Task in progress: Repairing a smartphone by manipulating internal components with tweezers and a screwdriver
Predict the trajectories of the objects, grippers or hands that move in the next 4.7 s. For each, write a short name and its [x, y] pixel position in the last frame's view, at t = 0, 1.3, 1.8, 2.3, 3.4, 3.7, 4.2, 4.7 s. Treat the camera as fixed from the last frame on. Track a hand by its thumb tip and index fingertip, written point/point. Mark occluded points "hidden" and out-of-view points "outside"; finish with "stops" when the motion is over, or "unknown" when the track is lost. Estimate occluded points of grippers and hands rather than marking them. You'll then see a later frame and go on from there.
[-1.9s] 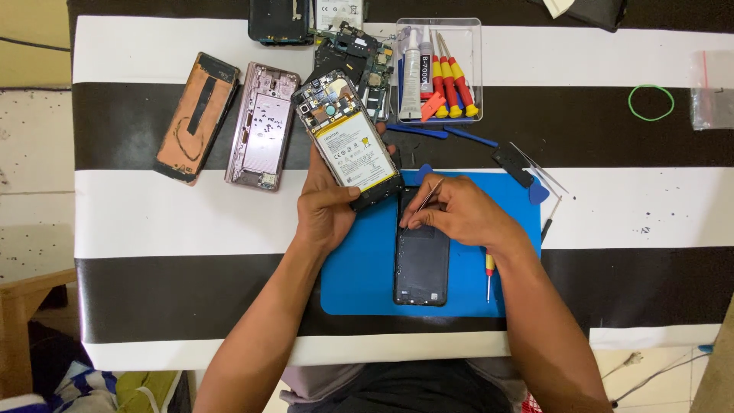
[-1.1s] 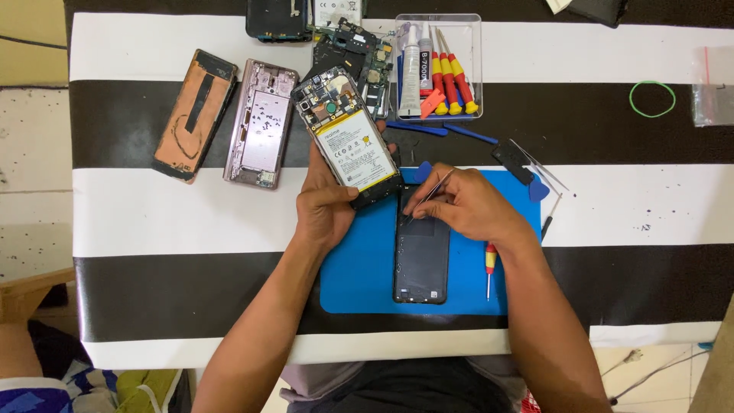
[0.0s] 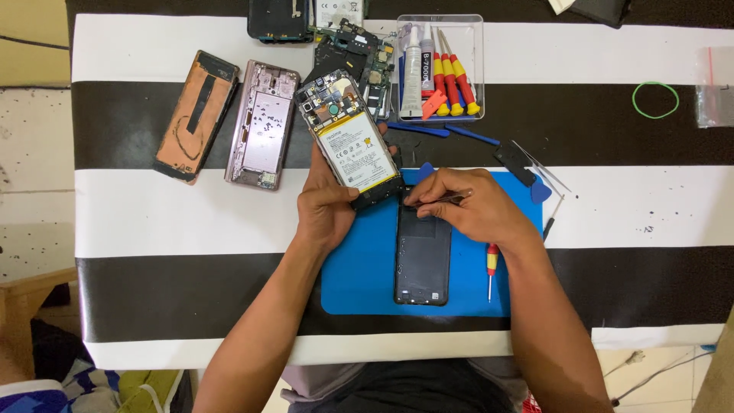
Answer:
metal tweezers: [445, 198] [447, 178] [448, 178] [448, 181] [464, 175] [459, 175] [462, 172] [469, 168]
left hand: [360, 197]/[338, 116] [362, 198]/[341, 120] [366, 196]/[344, 118] [361, 195]/[341, 119] [365, 200]/[345, 116] [362, 204]/[341, 115] [370, 204]/[345, 117] [384, 201]/[331, 119]
right hand: [415, 211]/[423, 204] [425, 190]/[433, 181] [425, 190]/[431, 181] [427, 193]/[432, 185] [448, 182]/[455, 172] [444, 184]/[449, 174] [447, 180]/[452, 169] [455, 175]/[461, 165]

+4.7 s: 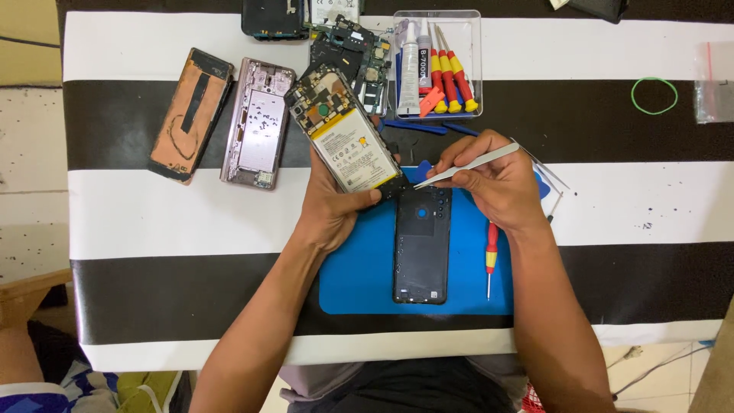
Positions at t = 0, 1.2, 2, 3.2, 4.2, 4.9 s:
metal tweezers: [468, 166] [462, 168] [449, 183] [488, 248] [481, 248] [479, 250]
left hand: [382, 200]/[328, 117] [385, 194]/[321, 123] [370, 186]/[298, 115] [377, 192]/[312, 117] [379, 193]/[317, 116] [377, 192]/[318, 116]
right hand: [453, 174]/[459, 163] [446, 175]/[453, 166] [430, 204]/[430, 192] [466, 247]/[475, 244] [466, 245]/[469, 245] [463, 245]/[466, 245]

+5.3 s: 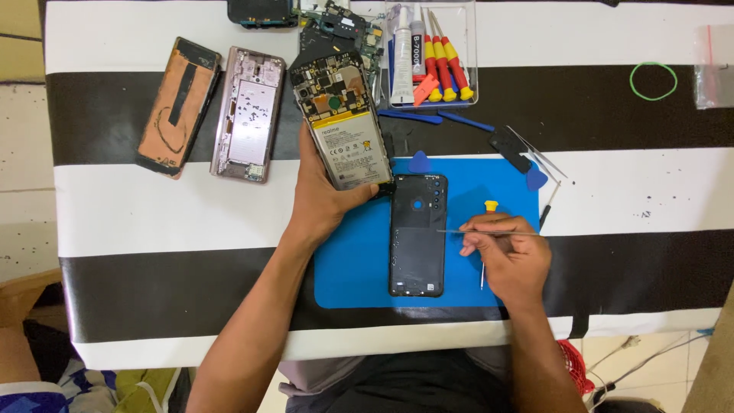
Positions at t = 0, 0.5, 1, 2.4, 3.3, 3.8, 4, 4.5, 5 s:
opened smartphone with white battery: [344, 127] [361, 140] [368, 145] [362, 140] [360, 135] stops
metal tweezers: [486, 233] [474, 194] [466, 195] [504, 215] [466, 285] stops
red and yellow screwdriver: [486, 241] [486, 241] [486, 241] [486, 241] [516, 182] [443, 157] [446, 161] [444, 165] [414, 185]
left hand: [374, 187]/[306, 107] [391, 198]/[326, 118] [389, 202]/[330, 121] [390, 196]/[329, 120] [394, 192]/[340, 124] [390, 185]/[326, 114] stops
right hand: [468, 232]/[475, 232] [456, 194]/[464, 192] [454, 194]/[463, 192] [484, 219]/[496, 202] [508, 185]/[531, 141] [454, 169]/[493, 143] [455, 173]/[491, 141] [453, 172]/[483, 145] [404, 193]/[424, 176]

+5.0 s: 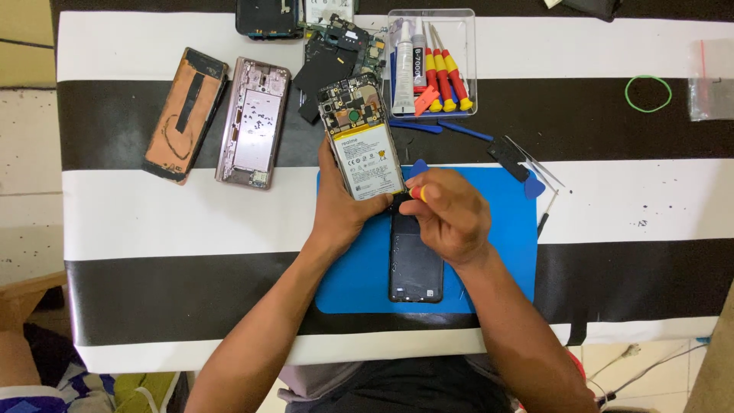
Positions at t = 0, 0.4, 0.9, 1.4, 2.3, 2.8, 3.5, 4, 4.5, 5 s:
opened smartphone with white battery: [361, 142] [361, 141] [361, 142] [362, 143] [368, 159] [373, 163] stops
red and yellow screwdriver: [416, 194] [429, 188] [431, 187] [427, 185] [430, 183] [431, 177] [424, 191] [418, 194] [417, 195] [408, 198]
left hand: [388, 195]/[329, 125] [389, 196]/[332, 126] [387, 197]/[329, 127] [390, 198]/[331, 126] [333, 158]/[340, 132] [356, 192]/[338, 127] [365, 197]/[344, 126] [368, 200]/[351, 127] stops
right hand: [405, 201]/[426, 184] [417, 193]/[447, 173] [433, 190]/[447, 162] [416, 192]/[434, 167] [422, 197]/[456, 148] [420, 194]/[460, 140] [415, 203]/[442, 160] [408, 217]/[438, 168] [413, 208]/[431, 168] [403, 214]/[416, 177]

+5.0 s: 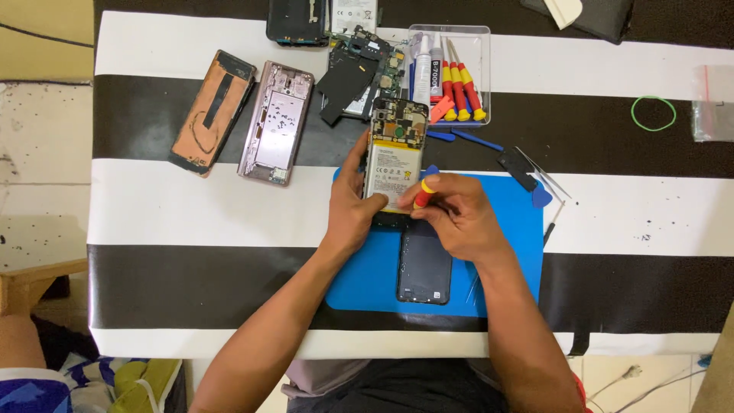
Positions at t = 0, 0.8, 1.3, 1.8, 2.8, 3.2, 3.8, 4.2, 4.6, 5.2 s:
red and yellow screwdriver: [423, 196] [431, 193] [435, 195] [435, 193] [453, 174] [453, 176] [451, 178] [451, 179] [437, 193] [427, 202]
right hand: [415, 213]/[431, 178] [420, 209]/[439, 177] [422, 211]/[452, 172] [422, 207]/[451, 172] [432, 189]/[482, 148] [433, 191]/[481, 150] [429, 194]/[476, 153] [428, 194]/[477, 154] [425, 202]/[453, 168] [418, 216]/[436, 191]

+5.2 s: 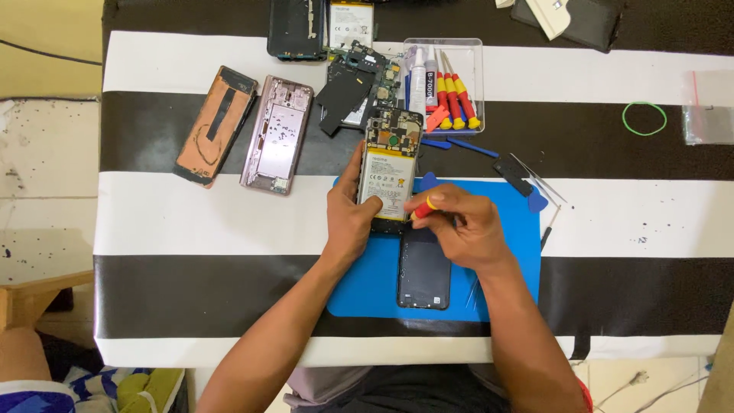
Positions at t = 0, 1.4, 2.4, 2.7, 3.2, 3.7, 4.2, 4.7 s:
opened smartphone with white battery: [389, 172] [390, 173] [389, 173] [387, 171] [381, 150] [355, 146] [352, 146] [350, 144]
red and yellow screwdriver: [423, 209] [423, 211] [419, 209] [422, 203] [442, 198] [432, 197] [425, 199] [423, 199]
left hand: [374, 202]/[361, 143] [375, 198]/[364, 144] [375, 200]/[364, 144] [374, 198]/[359, 145] [398, 209]/[382, 158] [400, 196]/[374, 154] stops
right hand: [415, 222]/[432, 198] [419, 220]/[432, 202] [421, 215]/[424, 202] [418, 221]/[433, 191] [441, 207]/[457, 189] [422, 205]/[436, 190] [419, 202]/[428, 192] [414, 209]/[429, 193]

